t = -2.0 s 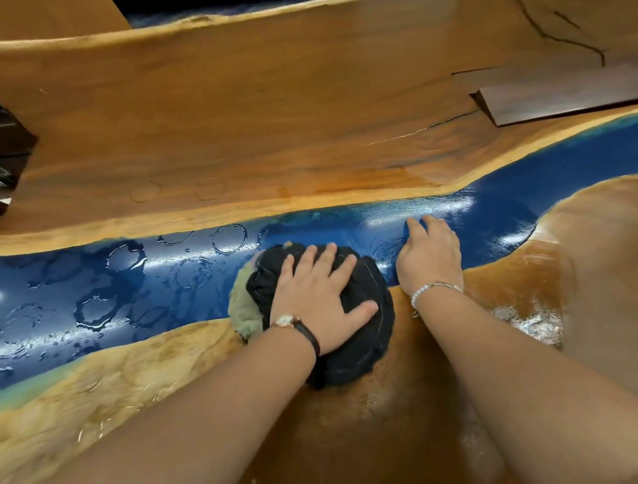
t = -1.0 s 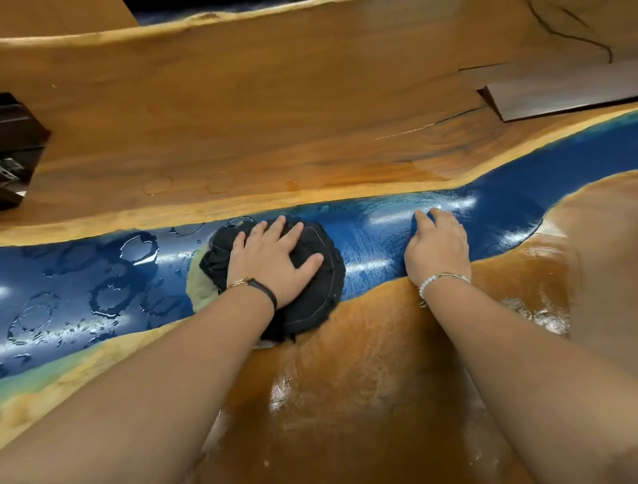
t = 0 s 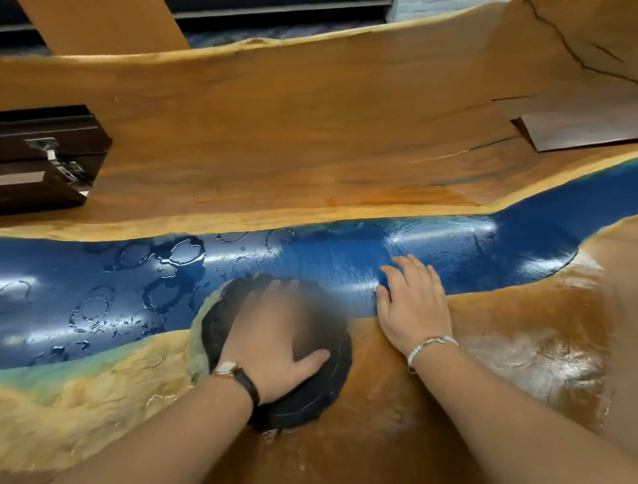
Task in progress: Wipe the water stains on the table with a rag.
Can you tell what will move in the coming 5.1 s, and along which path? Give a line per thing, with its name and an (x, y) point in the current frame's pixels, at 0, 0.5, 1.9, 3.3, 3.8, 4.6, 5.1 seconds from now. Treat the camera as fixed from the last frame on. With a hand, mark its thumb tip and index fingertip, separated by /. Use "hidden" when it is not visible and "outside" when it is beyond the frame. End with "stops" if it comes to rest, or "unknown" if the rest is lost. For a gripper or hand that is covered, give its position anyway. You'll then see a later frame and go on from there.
round rag, black on one side and plaid on the other: (273, 350) (284, 252) (290, 298) (178, 347) (204, 298) (188, 339) (194, 247)
left hand: (328, 344)/(313, 287) (329, 225)/(297, 206) (343, 281)/(330, 246) (232, 339)/(228, 289) (254, 271)/(235, 241) (241, 340)/(250, 293) (236, 218)/(214, 203)
right hand: (382, 288)/(385, 276) (381, 285)/(383, 280) (383, 289)/(385, 275) (306, 300)/(310, 280) (310, 301)/(312, 282) stops

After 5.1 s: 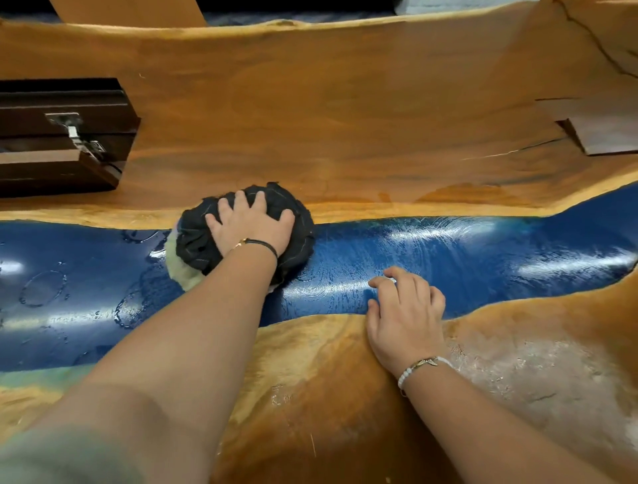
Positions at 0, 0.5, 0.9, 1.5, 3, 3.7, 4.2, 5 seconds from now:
round rag, black on one side and plaid on the other: (241, 239) (286, 266) (278, 266) (210, 284) (252, 277) (122, 317) outside (137, 263)
left hand: (289, 210)/(260, 193) (265, 243)/(222, 224) (254, 228)/(231, 241) (222, 340)/(226, 317) (311, 276)/(305, 239) (184, 286)/(170, 256) (74, 311)/(56, 283) (193, 247)/(188, 219)
right hand: (375, 300)/(374, 286) (377, 301)/(376, 287) (375, 302)/(376, 286) (376, 299)/(377, 285) (378, 301)/(383, 283) (276, 304)/(271, 288) (268, 304)/(271, 292) (264, 305)/(270, 290)

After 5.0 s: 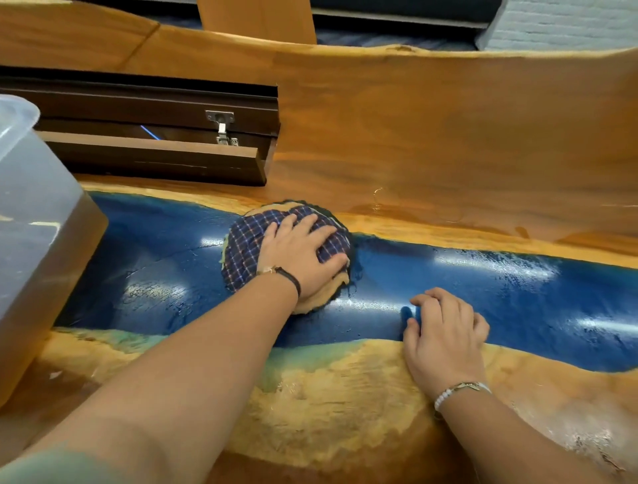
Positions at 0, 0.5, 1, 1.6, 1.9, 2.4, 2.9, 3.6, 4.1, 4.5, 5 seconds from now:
round rag, black on one side and plaid on the other: (287, 257) (344, 302) (198, 272) (214, 396) (207, 382) (224, 409) (321, 395) outside outside outside (493, 453)
left hand: (346, 252)/(333, 224) (405, 306)/(392, 269) (257, 247)/(238, 228) (283, 388)/(277, 333) (271, 358)/(262, 313) (107, 480)/(123, 426) outside/(144, 436) outside/(215, 462) outside/(312, 445) outside/(311, 449) outside/(223, 472)
right hand: (415, 320)/(413, 306) (422, 326)/(419, 302) (424, 326)/(418, 302) (426, 327)/(419, 300) (410, 322)/(399, 299) (142, 467)/(159, 375) (253, 391)/(267, 335) outside outside outside (419, 436)/(429, 377)

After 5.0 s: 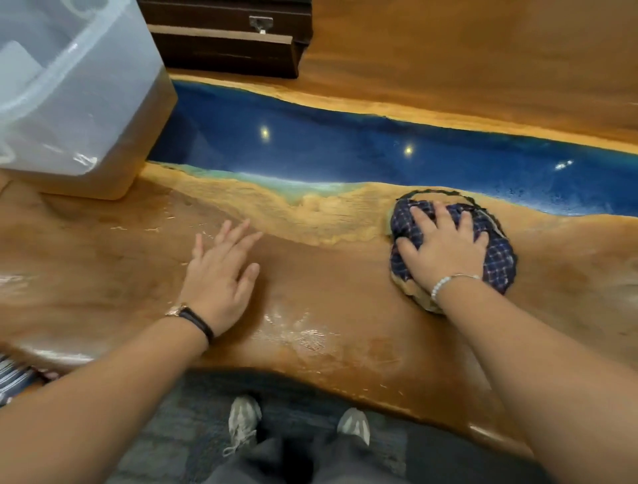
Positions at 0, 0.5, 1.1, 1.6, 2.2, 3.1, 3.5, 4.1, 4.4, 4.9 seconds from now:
round rag, black on one side and plaid on the other: (452, 250) (374, 308) (202, 277) (237, 140) (136, 230) (41, 287) outside (57, 251) (97, 248) outside
clear plastic tub: (70, 95) (70, 95) (70, 95) (70, 95) (70, 95) (66, 93) (65, 100) (49, 90) (42, 89) (28, 88)
left hand: (256, 261)/(262, 230) (111, 261)/(130, 238) (74, 244)/(99, 225) (83, 246)/(103, 224) (71, 243)/(93, 215) (113, 303)/(117, 245) (11, 276)/(0, 241) (121, 261)/(122, 210) (150, 269)/(161, 215) (47, 301)/(62, 249)
right hand: (399, 237)/(413, 207) (333, 301)/(355, 263) (184, 311)/(185, 270) (212, 132)/(224, 114) (105, 243)/(118, 204) outside outside outside outside outside

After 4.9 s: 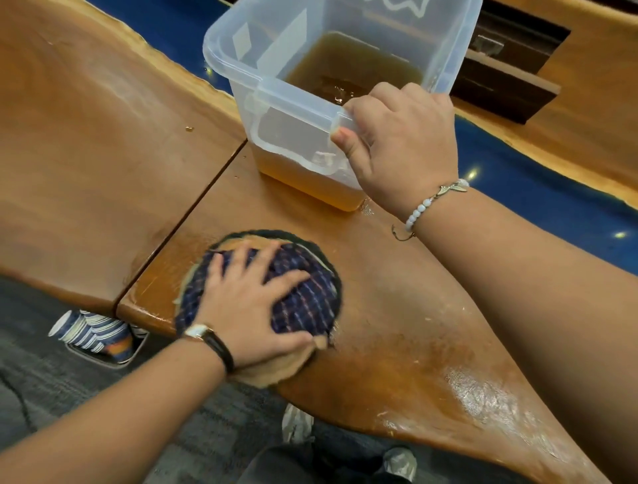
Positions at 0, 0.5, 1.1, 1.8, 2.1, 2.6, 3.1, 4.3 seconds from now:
round rag, black on one side and plaid on the other: (259, 305) (338, 338) (388, 356) (592, 455) (636, 459) (406, 387) (321, 332) (274, 273)
left hand: (316, 333)/(306, 264) (395, 377)/(390, 299) (310, 277)/(319, 250) (402, 322)/(414, 301) (359, 304)/(369, 281) (258, 283)/(265, 259) (287, 277)/(294, 254) (416, 280)/(410, 230)
right hand: (336, 115)/(349, 105) (332, 114)/(341, 94) (350, 264)/(367, 220) (551, 399)/(549, 369) (549, 400)/(567, 360) (329, 403)/(338, 340) (355, 287)/(332, 269) (471, 323)/(468, 300)

